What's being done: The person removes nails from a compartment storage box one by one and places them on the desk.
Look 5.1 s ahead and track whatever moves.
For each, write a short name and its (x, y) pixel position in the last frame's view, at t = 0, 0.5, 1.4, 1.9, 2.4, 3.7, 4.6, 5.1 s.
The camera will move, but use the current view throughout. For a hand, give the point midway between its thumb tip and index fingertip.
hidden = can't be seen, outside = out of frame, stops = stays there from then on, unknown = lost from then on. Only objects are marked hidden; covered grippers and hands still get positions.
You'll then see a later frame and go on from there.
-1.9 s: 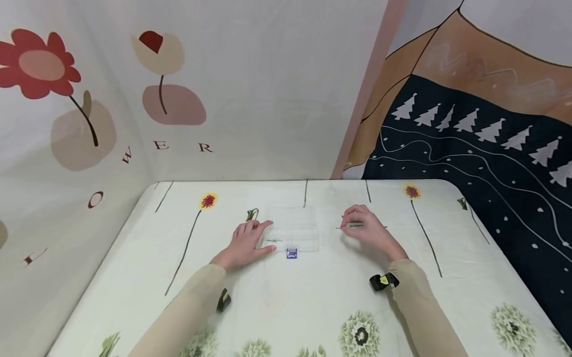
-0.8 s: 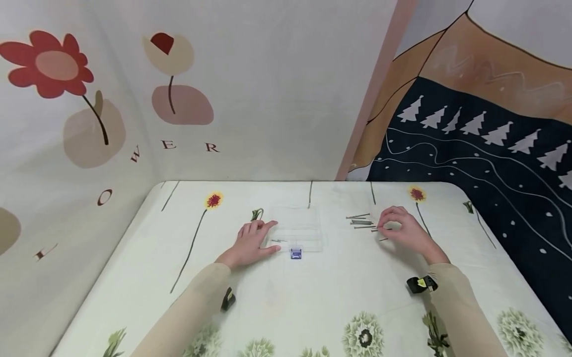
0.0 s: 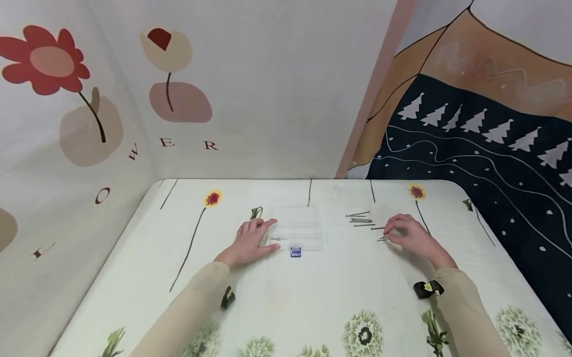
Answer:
right hand: (379, 236) (371, 234) (331, 231) (313, 231) (292, 235) (272, 244) stops

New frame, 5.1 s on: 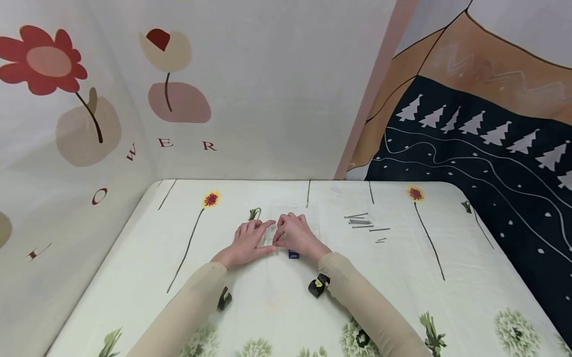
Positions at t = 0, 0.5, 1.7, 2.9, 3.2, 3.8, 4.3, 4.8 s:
short thin nail: hidden hidden (278, 238) (292, 233) (299, 232) (318, 236) (338, 237) (355, 239)
right hand: (265, 246) (266, 246) (267, 243) (285, 233) (292, 232) (312, 237) (332, 239) (349, 241)

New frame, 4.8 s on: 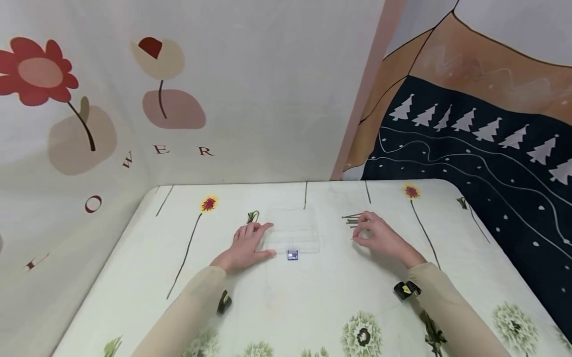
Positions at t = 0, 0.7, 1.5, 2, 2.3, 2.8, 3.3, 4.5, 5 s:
short thin nail: (353, 239) (377, 241) (382, 243) stops
right hand: (347, 241) (372, 243) (374, 242) (357, 239) (341, 239) (312, 240) (289, 236) (263, 246) (262, 248)

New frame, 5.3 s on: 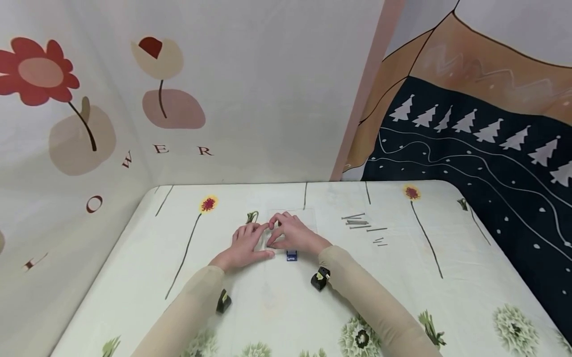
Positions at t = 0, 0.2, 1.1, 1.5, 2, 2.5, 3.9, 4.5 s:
short thin nail: hidden hidden hidden hidden (273, 244) (282, 241) (334, 237) (356, 238)
right hand: (262, 249) (261, 249) (261, 249) (262, 246) (265, 244) (275, 240) (327, 238) (349, 239)

